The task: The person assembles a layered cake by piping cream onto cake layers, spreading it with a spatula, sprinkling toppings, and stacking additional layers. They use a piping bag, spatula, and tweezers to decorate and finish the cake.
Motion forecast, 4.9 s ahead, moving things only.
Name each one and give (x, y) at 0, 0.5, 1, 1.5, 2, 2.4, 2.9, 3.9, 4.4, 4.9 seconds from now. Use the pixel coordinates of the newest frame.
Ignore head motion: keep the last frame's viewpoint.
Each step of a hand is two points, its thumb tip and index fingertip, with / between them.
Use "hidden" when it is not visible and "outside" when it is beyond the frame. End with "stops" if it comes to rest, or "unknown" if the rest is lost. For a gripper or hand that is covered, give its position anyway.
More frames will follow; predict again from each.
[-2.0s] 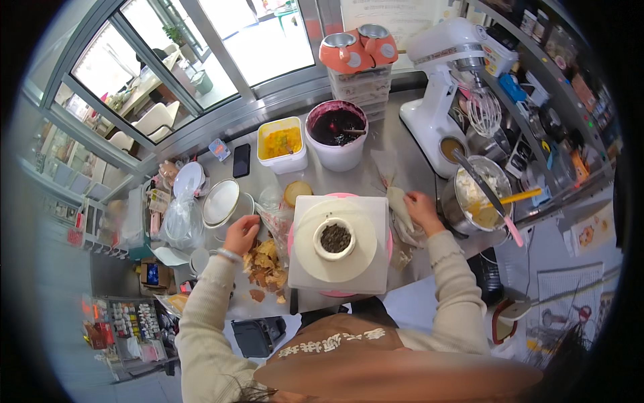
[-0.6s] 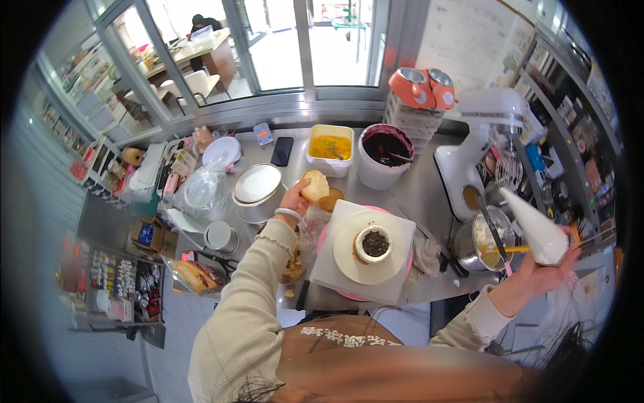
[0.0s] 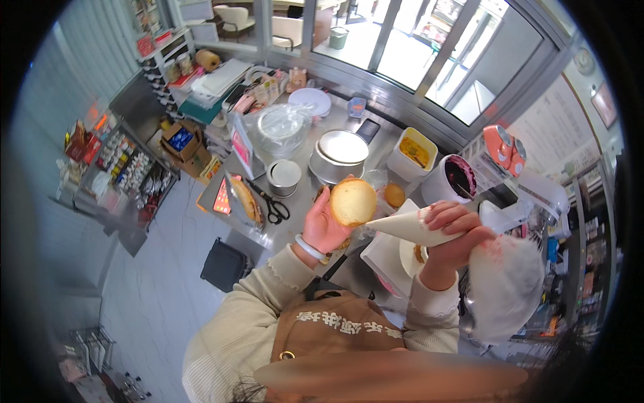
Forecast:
round sponge cake layer: (353, 201) (345, 224) (356, 222) (316, 222) (390, 278) (457, 292) (478, 276) (484, 292) (479, 267) (473, 273)
piping bag of white cream: (435, 228) (381, 228) (396, 231) (494, 261) (457, 257) (457, 272) stops
metal spatula with pink handle: (502, 296) (502, 296) (502, 296) (502, 296) (502, 296) (496, 287) (500, 319) (510, 330) (495, 343) (467, 343)
left hand: (326, 186)/(355, 177) (312, 205)/(348, 200) (324, 203)/(359, 198) (291, 198)/(333, 190) (400, 249)/(424, 255) (471, 275)/(482, 282) (485, 265)/(497, 270) (498, 280)/(508, 286) (490, 260)/(502, 261) (488, 263)/(501, 265)
right hand: (493, 235)/(447, 233) (414, 242)/(400, 240) (420, 248)/(412, 245) (512, 232)/(509, 237) (453, 253)/(457, 253) (491, 300)/(500, 286) (494, 331)/(502, 321) (500, 344)/(507, 332) (483, 352)/(495, 344) (452, 358)/(463, 350)

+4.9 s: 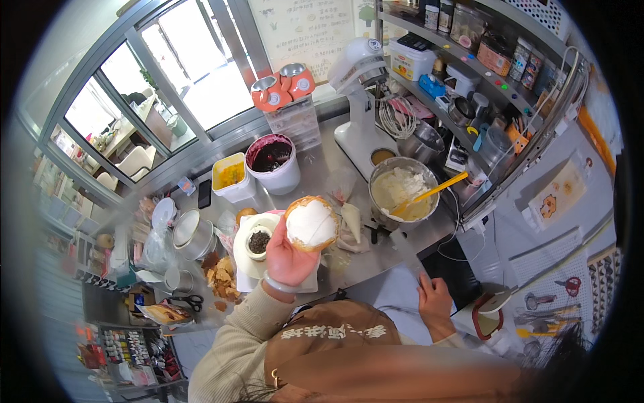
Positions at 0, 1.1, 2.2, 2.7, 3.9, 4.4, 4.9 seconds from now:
round sponge cake layer: (312, 224) (242, 229) (263, 241) (261, 240) stops
piping bag of white cream: (349, 214) (349, 214) (349, 214) (350, 213) (384, 263) (350, 224) (271, 225)
metal spatula with pink handle: (416, 266) (418, 194) stops
pink turntable topped with white cake boards: (262, 252) (262, 252) (262, 252) (262, 252) (262, 252) (262, 252) (275, 255)
small cake base with cream and dark filling: (259, 243) (259, 243) (259, 243) (259, 243) (259, 243) (259, 243) (288, 247)
left hand: (283, 216)/(307, 198) (228, 222)/(241, 218) (277, 259)/(262, 227) (276, 264)/(264, 230) (372, 275)/(380, 259) (302, 306)/(310, 293) (272, 300)/(280, 291)
right hand: (421, 288)/(423, 272) (373, 229)/(372, 207) (369, 246)/(369, 227) (348, 206)/(351, 203) (359, 247)/(355, 230) (389, 198)/(366, 210) (295, 191)/(285, 218)

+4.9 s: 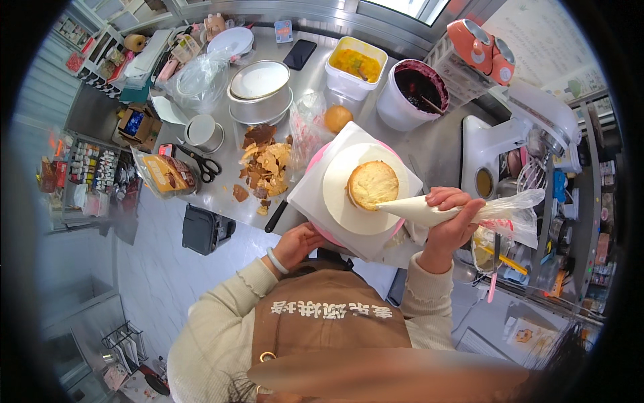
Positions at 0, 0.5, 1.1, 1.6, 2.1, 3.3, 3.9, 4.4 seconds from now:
piping bag of white cream: (435, 210) (433, 209) (436, 212) (438, 215) (437, 214) (449, 213) (450, 212) (449, 207)
left hand: (310, 230)/(323, 224) (293, 218)/(312, 219) (284, 208)/(307, 210) (280, 204)/(303, 205) (281, 203)/(305, 204) (278, 194)/(298, 196) (281, 196)/(303, 201) (280, 197)/(303, 202)
right hand: (485, 205)/(445, 209) (485, 202)/(450, 209) (490, 203)/(456, 215) (490, 205)/(456, 219) (487, 201)/(454, 218) (492, 200)/(464, 214) (490, 193)/(466, 210) (485, 187)/(466, 204)

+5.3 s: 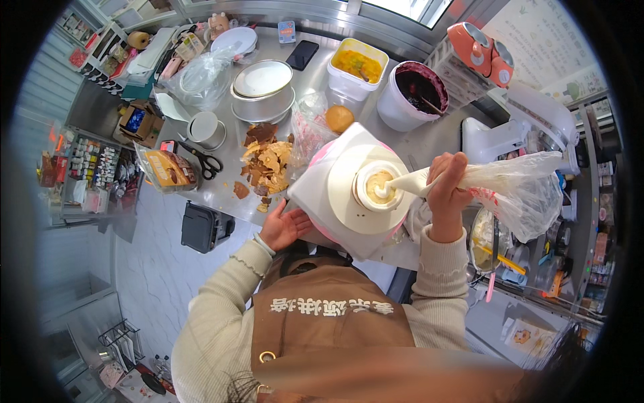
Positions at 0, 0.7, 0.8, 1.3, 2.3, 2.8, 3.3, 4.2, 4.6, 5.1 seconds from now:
piping bag of white cream: (438, 180) (472, 186) (463, 186) (433, 192) stops
metal spatula with pink handle: (495, 252) (495, 252) (495, 252) (502, 241) (452, 223) (446, 227) (439, 232) (432, 244) (451, 263) (448, 287)
left hand: (283, 198)/(311, 207) (277, 197)/(306, 206) (277, 197)/(306, 206) (270, 167)/(298, 175) (277, 197)/(308, 208) (284, 196)/(313, 209) (290, 195)/(316, 214) (287, 188)/(312, 204) (287, 185)/(312, 202) (292, 193)/(312, 205)
right hand: (446, 153)/(442, 179) (483, 162)/(478, 173) (465, 163)/(462, 177) (490, 230)/(500, 218) (437, 220)/(425, 200) (437, 229)/(425, 207) (433, 231)/(425, 208) (425, 245)/(422, 223) (448, 272)/(453, 251) (436, 289)/(448, 279)

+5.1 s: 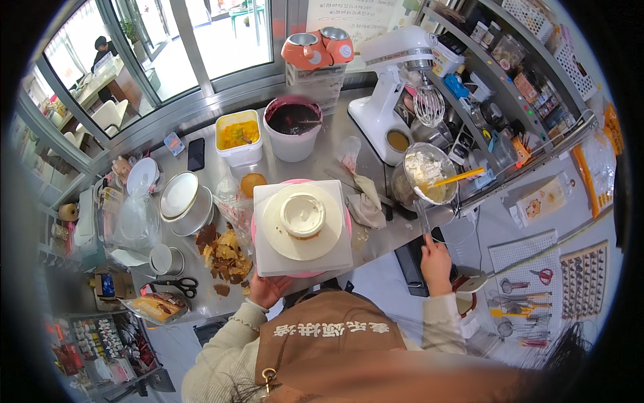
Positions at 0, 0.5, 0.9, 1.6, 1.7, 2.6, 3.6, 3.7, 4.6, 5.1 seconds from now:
metal spatula with pink handle: (428, 237) (424, 177) hidden hidden hidden (436, 185) stops
white and pink pouch of topping flakes: hidden hidden (124, 275) (116, 254) (109, 256) (134, 248) (110, 251) (112, 257) (144, 256) (168, 235)
left hand: (260, 265)/(281, 263) (250, 279)/(267, 276) (153, 290)/(154, 290) (108, 249)/(108, 250) (104, 248)/(107, 248) (142, 258)/(137, 260) (96, 266)/(112, 246) (99, 262)/(116, 238) (126, 259)/(153, 243) (143, 237)/(167, 225)
right hand: (424, 246)/(426, 231) (427, 169)/(424, 156) (397, 125)/(386, 109) (130, 260)/(132, 256) (119, 263)/(123, 259) (150, 262)/(161, 262) (114, 232)/(110, 227) (105, 244)/(102, 238) (154, 272)/(141, 253) (153, 253)/(139, 239)

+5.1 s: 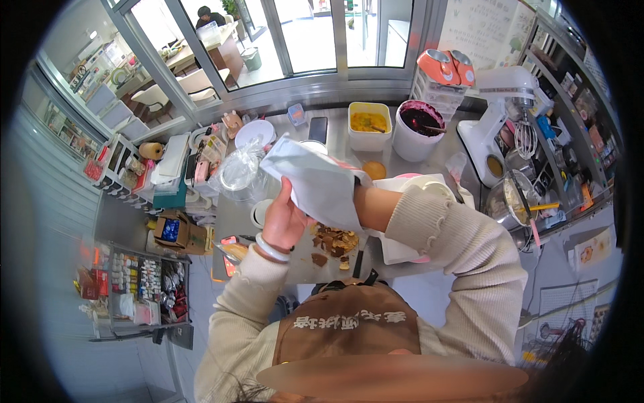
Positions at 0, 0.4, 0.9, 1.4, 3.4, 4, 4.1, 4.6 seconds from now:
white and pink pouch of topping flakes: (315, 183) (369, 165) (394, 169) (393, 163) (378, 162) (379, 164) (380, 163) (392, 163)
left hand: (283, 179)/(309, 176) (331, 161)/(349, 157) (356, 165)/(370, 164) (355, 152)/(365, 153) (341, 159)/(353, 156) (343, 160)/(354, 158) (343, 160)/(354, 158) (360, 160)/(374, 158)
right hand: (295, 195)/(278, 179) (358, 173)/(339, 159) (403, 151)/(390, 149) (420, 176)/(417, 174) (433, 199)/(427, 197) (433, 198)/(429, 196) (438, 188)/(434, 183) (406, 181)/(396, 178)

